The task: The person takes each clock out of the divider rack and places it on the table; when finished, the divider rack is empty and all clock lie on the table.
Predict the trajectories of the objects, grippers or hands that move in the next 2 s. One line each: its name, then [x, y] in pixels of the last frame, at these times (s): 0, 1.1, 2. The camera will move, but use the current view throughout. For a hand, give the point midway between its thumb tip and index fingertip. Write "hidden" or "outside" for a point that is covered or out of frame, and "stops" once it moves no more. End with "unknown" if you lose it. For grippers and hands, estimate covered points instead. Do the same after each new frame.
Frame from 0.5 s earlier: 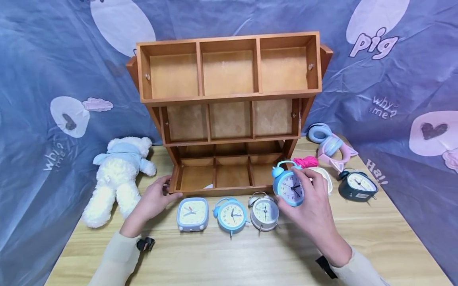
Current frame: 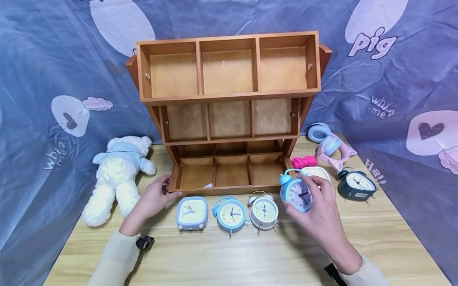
blue twin-bell alarm clock: [298, 195] [294, 207] [291, 209]
right hand: [301, 192] [297, 206] [295, 208]

